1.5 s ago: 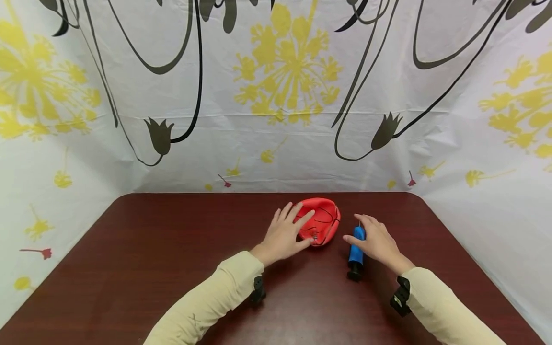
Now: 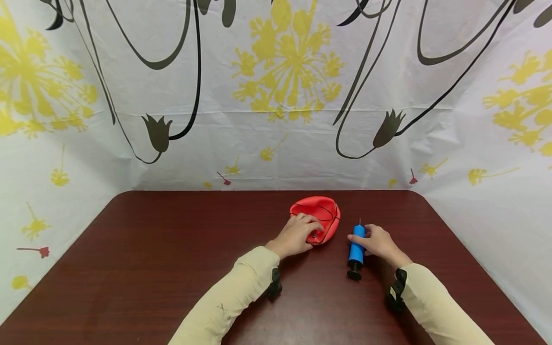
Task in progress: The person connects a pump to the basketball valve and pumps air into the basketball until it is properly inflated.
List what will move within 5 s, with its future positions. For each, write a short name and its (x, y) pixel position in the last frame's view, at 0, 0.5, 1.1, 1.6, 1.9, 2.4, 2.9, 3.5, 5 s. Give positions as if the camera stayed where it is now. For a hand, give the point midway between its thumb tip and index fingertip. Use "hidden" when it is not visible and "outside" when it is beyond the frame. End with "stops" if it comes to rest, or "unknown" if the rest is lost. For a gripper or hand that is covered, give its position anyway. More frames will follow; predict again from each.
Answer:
red deflated basketball: (316, 219) (316, 217) (306, 210) (306, 212) (305, 215) (304, 212) (304, 212) (306, 219) (282, 217)
blue hand pump: (357, 249) (357, 250) (360, 251) (365, 251) (367, 254) (366, 256) (367, 255) (362, 261) (349, 279)
left hand: (323, 239) (322, 237) (319, 228) (316, 227) (313, 222) (315, 219) (319, 221) (317, 225) (305, 237)
right hand: (362, 233) (362, 235) (365, 234) (369, 233) (371, 236) (368, 239) (364, 236) (356, 243) (331, 269)

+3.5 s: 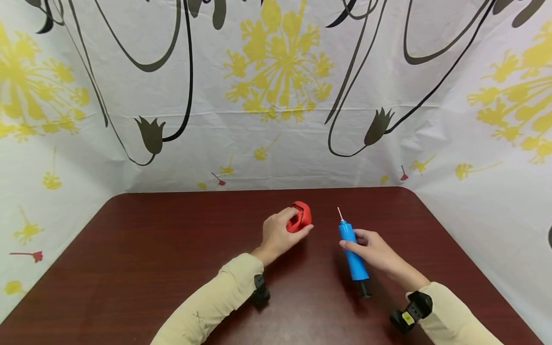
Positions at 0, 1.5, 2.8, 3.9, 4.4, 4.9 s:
red deflated basketball: (299, 217) (275, 215) (271, 215) (266, 217) (261, 211) (259, 216)
blue hand pump: (354, 256) (341, 273) (331, 275) (325, 279) (318, 273) (312, 275)
left hand: (310, 223) (299, 234) (295, 237) (292, 242) (288, 235) (285, 240)
right hand: (348, 239) (324, 265) (314, 267) (303, 270) (297, 266) (291, 269)

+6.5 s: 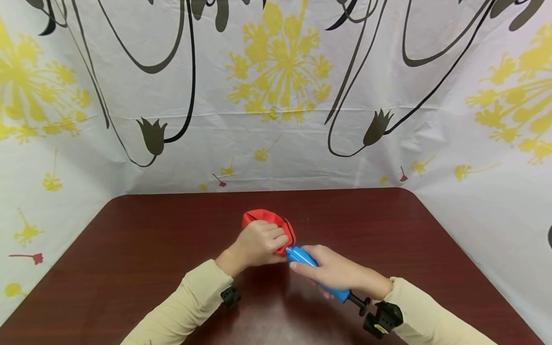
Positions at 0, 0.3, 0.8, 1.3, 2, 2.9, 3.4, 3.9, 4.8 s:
red deflated basketball: (268, 225) (269, 223) (269, 224) (259, 215) (252, 214) (245, 219) (250, 213) (246, 220) (232, 227)
blue hand pump: (321, 275) (321, 275) (323, 283) (315, 262) (308, 255) (303, 245) (302, 240) (299, 243) (289, 243)
left hand: (293, 251) (293, 249) (292, 250) (283, 239) (275, 236) (304, 237) (318, 238) (312, 244) (301, 245)
right hand: (299, 268) (298, 266) (300, 273) (315, 260) (325, 272) (320, 260) (314, 252) (314, 246) (318, 252)

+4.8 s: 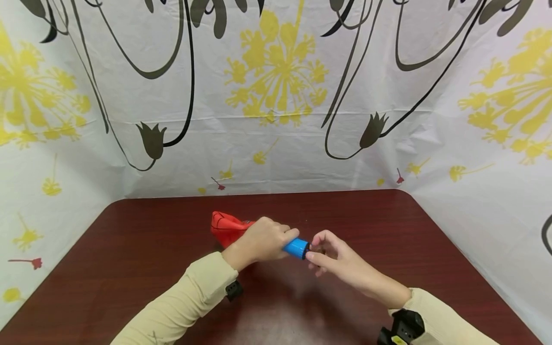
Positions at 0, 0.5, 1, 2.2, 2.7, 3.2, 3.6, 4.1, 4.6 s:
red deflated basketball: (231, 229) (227, 231) (225, 225) (215, 226) (214, 225) (199, 222) (210, 224) (207, 225) (212, 230)
blue hand pump: (287, 243) (283, 246) (280, 246) (270, 241) (269, 236) (255, 233) (262, 231) (260, 235) (263, 239)
left hand: (299, 246) (297, 247) (295, 249) (284, 243) (282, 237) (269, 235) (275, 232) (273, 236) (275, 239)
right hand: (316, 252) (322, 256) (322, 263) (313, 256) (317, 255) (339, 263) (296, 245) (316, 259) (323, 264)

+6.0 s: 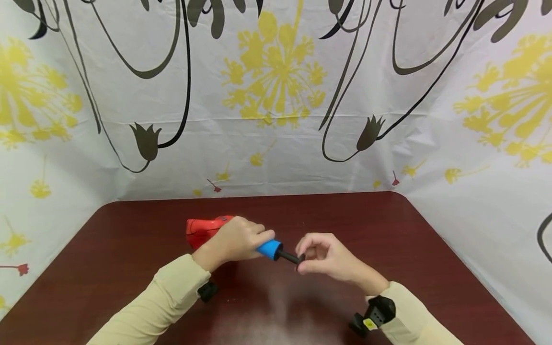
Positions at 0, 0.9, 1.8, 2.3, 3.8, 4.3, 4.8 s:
red deflated basketball: (205, 233) (198, 233) (200, 231) (211, 231) (200, 233) (213, 237) (215, 240)
right hand: (307, 263) (332, 271) (327, 269) (330, 260) unknown

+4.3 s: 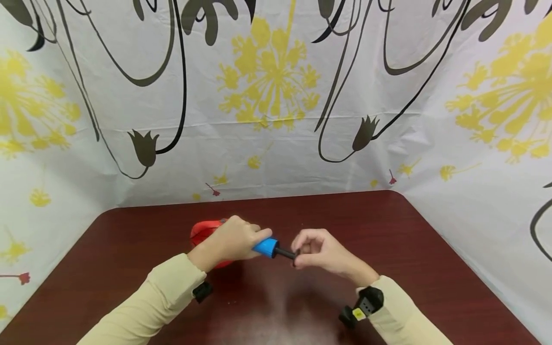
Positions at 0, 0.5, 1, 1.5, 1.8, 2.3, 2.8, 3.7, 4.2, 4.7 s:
red deflated basketball: (211, 240) (213, 242) (204, 246) (214, 250) (204, 247) (218, 253) (222, 253) (219, 251) (211, 243) (205, 249)
right hand: (305, 257) (304, 254) (334, 256) (312, 257) (322, 259) (323, 258) (298, 246) (311, 253) (297, 254) (327, 263)

